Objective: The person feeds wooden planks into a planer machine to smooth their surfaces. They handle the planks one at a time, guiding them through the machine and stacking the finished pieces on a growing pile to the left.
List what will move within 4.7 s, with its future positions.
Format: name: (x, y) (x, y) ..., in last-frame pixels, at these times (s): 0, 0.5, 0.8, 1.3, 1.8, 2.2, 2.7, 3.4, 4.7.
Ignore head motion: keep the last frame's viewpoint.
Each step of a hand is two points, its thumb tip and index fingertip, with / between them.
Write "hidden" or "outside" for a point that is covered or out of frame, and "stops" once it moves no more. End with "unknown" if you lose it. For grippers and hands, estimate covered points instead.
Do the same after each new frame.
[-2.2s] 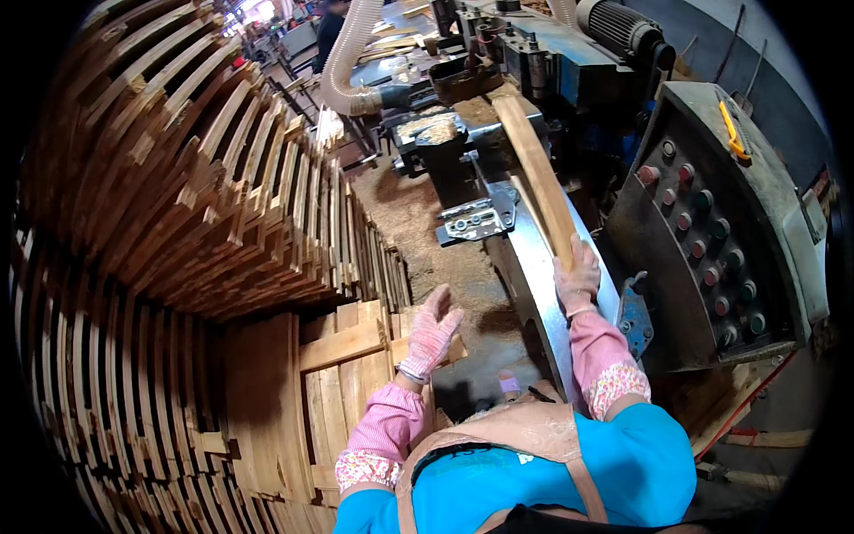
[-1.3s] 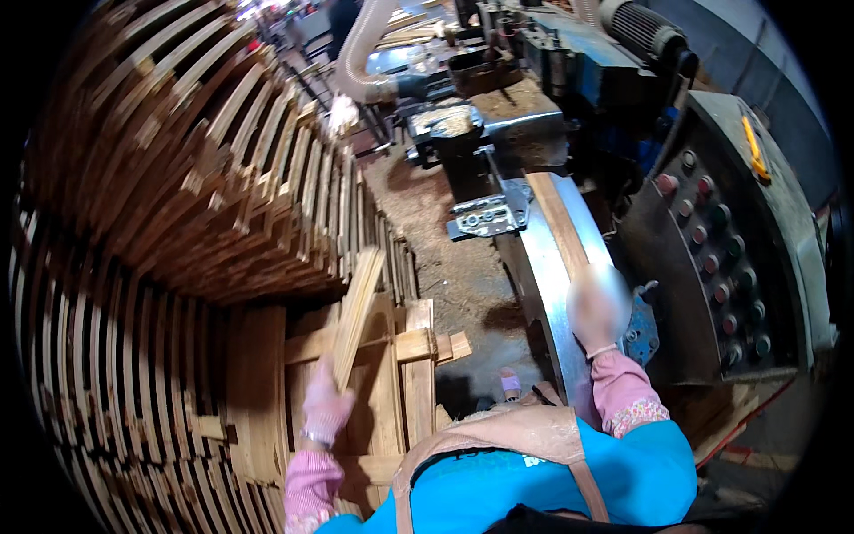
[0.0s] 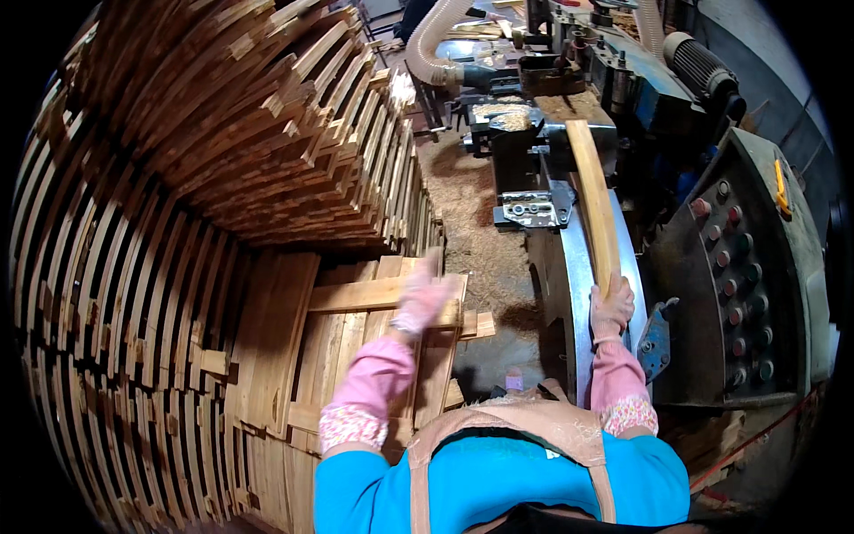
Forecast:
wooden plank: (583, 220) (627, 193) (627, 193) hidden hidden hidden hidden hidden hidden
wooden plank: (594, 207) (613, 346) (608, 219) (593, 232) (597, 230) (593, 204) hidden hidden hidden
wooden plank: hidden hidden hidden hidden (341, 294) (460, 210) (582, 290) (593, 225) (570, 173)
wooden plank: hidden hidden hidden hidden (355, 292) (490, 199) (592, 287) (593, 219) (574, 261)
left hand: (455, 275)/(434, 248) (297, 353)/(273, 330) (290, 355)/(269, 336) (294, 354)/(270, 330) (325, 363)/(309, 324) (488, 227)/(483, 214) (583, 333)/(586, 326) (281, 277)/(266, 275) (251, 302)/(234, 298)
right hand: (594, 292)/(617, 270) (592, 443)/(619, 420) (594, 319)/(623, 297) (591, 319)/(618, 298) (599, 282)/(608, 270) (529, 287)/(541, 255) (569, 394)/(606, 371) (600, 312)/(617, 291) (603, 348)/(609, 326)

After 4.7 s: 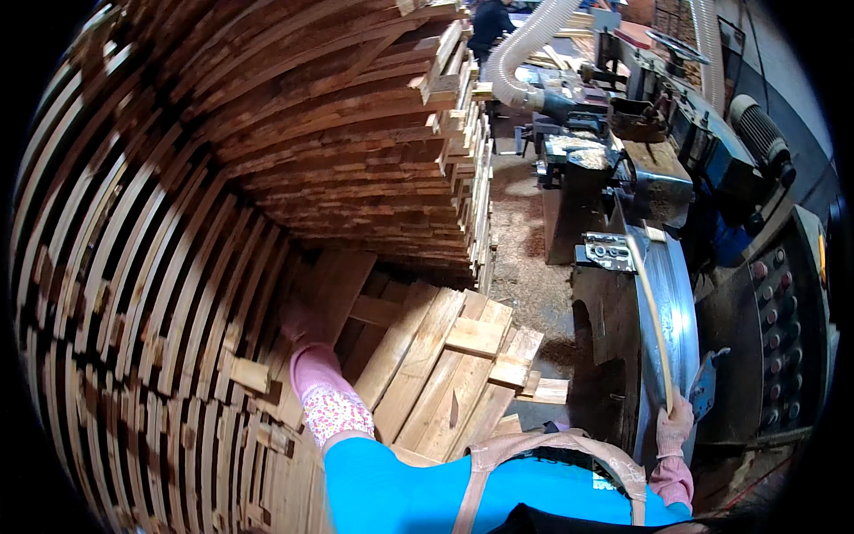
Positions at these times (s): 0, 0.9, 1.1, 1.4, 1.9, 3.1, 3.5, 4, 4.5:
wooden plank: (655, 320) (683, 256) (683, 256) hidden hidden hidden hidden hidden hidden
wooden plank: hidden (570, 322) (662, 315) (672, 282) (678, 260) hidden hidden hidden hidden
wooden plank: hidden hidden (456, 317) (437, 342) (595, 288) (666, 245) hidden hidden hidden
wooden plank: hidden hidden hidden hidden hidden (682, 310) (670, 261) (674, 252) hidden
wooden plank: hidden hidden hidden hidden hidden (373, 343) (451, 305) (650, 303) (667, 263)
wooden plank: hidden hidden hidden hidden hidden hidden (382, 351) (382, 351) (442, 342)
left hand: (304, 306)/(285, 297) (551, 358)/(564, 342) (488, 374)/(482, 336) (429, 388)/(419, 354) (569, 289)/(551, 257) (418, 338)/(398, 308) (437, 348)/(432, 320) (444, 302)/(415, 287) (406, 369)/(396, 333)
right hand: (656, 403)/(665, 383) (591, 364)/(577, 343) (651, 381)/(658, 363) (659, 330)/(665, 321) (601, 332)/(592, 317) (664, 371)/(675, 350) (656, 289)/(660, 282) (647, 345)/(650, 330) (657, 290)/(657, 285)

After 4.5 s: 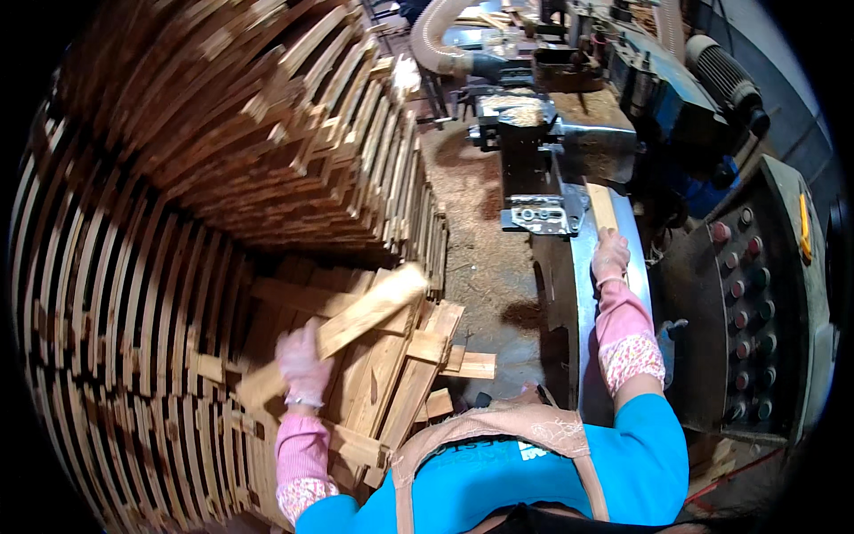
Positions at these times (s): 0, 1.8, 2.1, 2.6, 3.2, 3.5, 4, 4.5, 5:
wooden plank: (334, 334) (622, 194) (622, 194) hidden hidden hidden hidden hidden hidden
wooden plank: hidden (611, 295) (609, 265) (604, 232) hidden hidden hidden hidden hidden
wooden plank: hidden (474, 280) (455, 278) (450, 263) (612, 256) (603, 204) (601, 214) hidden hidden
wooden plank: hidden (291, 421) (291, 421) (291, 421) (316, 431) (305, 422) (409, 273) (611, 258) (595, 223)
wooden plank: hidden hidden hidden hidden hidden hidden (402, 246) (482, 257) (502, 246)
left hand: (330, 358)/(314, 326) (465, 241)/(472, 243) (448, 246)/(457, 250) (447, 238)/(461, 234) (300, 402)/(268, 406) (313, 406)/(285, 401) (438, 315)/(400, 261) (494, 276)/(475, 240) (467, 316)/(439, 284)
right hand: (594, 243)/(594, 238) (604, 374)/(619, 352) (608, 333)/(613, 324) (552, 247)/(553, 234) (611, 327)/(618, 309) (598, 242)/(599, 235) (440, 363)/(445, 301) (603, 327)/(622, 305) (532, 305)/(527, 287)

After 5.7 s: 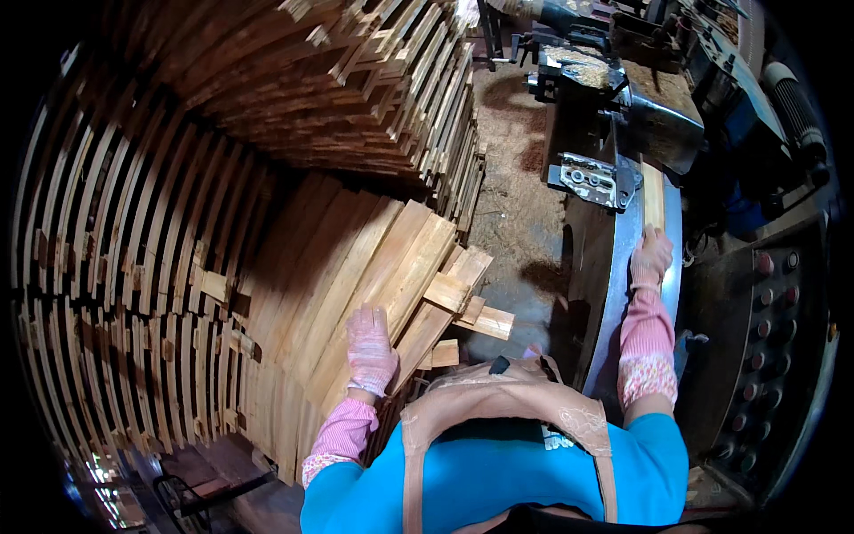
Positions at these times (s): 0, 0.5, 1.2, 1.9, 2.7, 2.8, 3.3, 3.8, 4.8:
wooden plank: (396, 294) (561, 228) (655, 215) (652, 169) hidden hidden hidden hidden hidden
wooden plank: (370, 287) (530, 219) (485, 237) (652, 262) (666, 192) (666, 192) hidden hidden hidden
wooden plank: hidden hidden (371, 300) (380, 279) (621, 264) (647, 269) (658, 200) (665, 197) hidden
wooden plank: hidden hidden (344, 294) (356, 266) (540, 236) (530, 238) (497, 229) (645, 277) (662, 198)
wooden plank: hidden hidden hidden hidden hidden hidden (357, 285) (357, 285) (641, 265)
left hand: (392, 338)/(380, 304) (546, 225)/(538, 209) (489, 219)/(487, 214) (373, 316)/(359, 277) (549, 199)/(544, 197) (540, 202)/(535, 202) (502, 197)/(501, 201) (396, 281)/(379, 241) (550, 194)/(545, 192)
right hand: (645, 240)/(647, 231) (558, 277)/(556, 258) (619, 217)/(625, 208) (628, 327)/(640, 312) (608, 305)/(615, 291) (623, 331)/(636, 315) (634, 230)/(642, 219) (626, 321)/(638, 301) (619, 310)/(630, 294)

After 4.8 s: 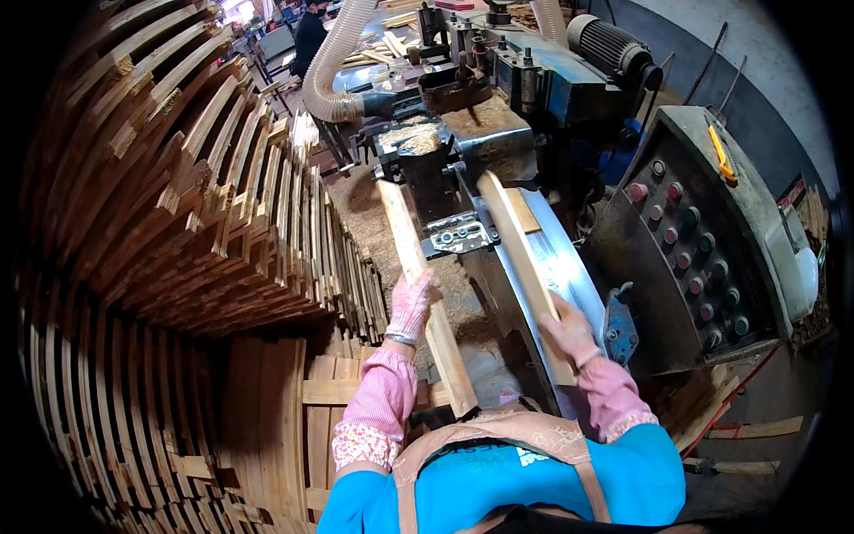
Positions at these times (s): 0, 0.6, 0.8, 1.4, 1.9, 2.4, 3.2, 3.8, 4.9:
wooden plank: (528, 276) (522, 220) (521, 230) hidden hidden hidden hidden hidden hidden
wooden plank: (426, 296) (387, 313) (392, 296) (535, 247) (522, 224) hidden hidden hidden hidden
wooden plank: hidden (292, 424) (292, 424) (295, 411) (398, 285) (539, 255) (504, 199) hidden hidden
wooden plank: hidden hidden hidden (271, 413) (361, 262) (413, 307) (544, 269) (531, 228) hidden
wooden plank: hidden hidden hidden hidden hidden hidden (268, 414) (325, 320) (517, 223)
wooden plank: hidden hidden hidden hidden hidden hidden hidden (344, 319) (405, 289)
left hand: (427, 268)/(423, 268) (387, 291)/(385, 291) (396, 282)/(389, 280) (307, 453)/(277, 426) (404, 298)/(395, 291) (416, 291)/(415, 294) (279, 436)/(261, 419) (345, 357)/(334, 331) (396, 274)/(390, 269)
right hand: (540, 320)/(542, 301) (525, 251)/(525, 243) (438, 311)/(433, 295) (554, 307)/(555, 296) (433, 295)/(432, 275) (553, 305)/(551, 295) (568, 326)/(566, 305) (501, 242)/(503, 235) (449, 312)/(443, 299)

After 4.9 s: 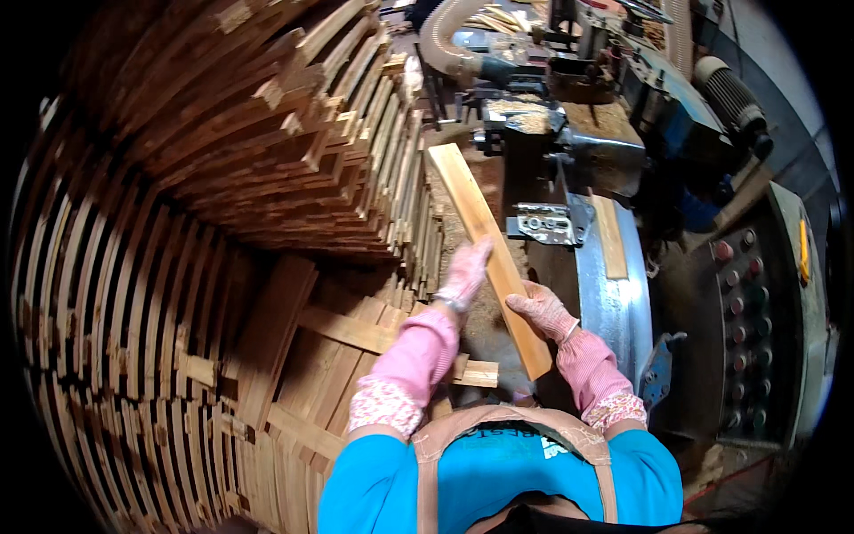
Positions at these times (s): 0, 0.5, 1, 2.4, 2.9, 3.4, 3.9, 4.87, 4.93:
wooden plank: (491, 260) (613, 265) (613, 239) hidden hidden hidden hidden hidden hidden
wooden plank: (283, 334) (287, 335) (481, 246) (602, 205) hidden hidden hidden hidden hidden
wooden plank: hidden hidden (456, 228) (618, 301) (614, 226) (613, 251) (606, 206) hidden hidden
wooden plank: hidden hidden hidden (272, 313) (372, 277) (476, 229) (597, 310) (605, 218) (605, 218)
wooden plank: hidden hidden hidden hidden (376, 280) (494, 237) (605, 321) (612, 340) (614, 343)
left hand: (480, 241)/(473, 235) (290, 363)/(278, 346) (477, 259)/(473, 242) (280, 344)/(255, 328) (365, 332)/(351, 290) (502, 229)/(497, 218) (591, 302)/(591, 300) (359, 330)/(375, 303) (346, 342)/(360, 309)
right hand: (518, 297)/(514, 282) (610, 333)/(617, 319) (518, 282)/(515, 266) (614, 362)/(625, 347) (594, 249)/(599, 241) (597, 308)/(611, 296) (574, 420)/(598, 399) (599, 422)/(621, 407) (598, 428)/(620, 415)

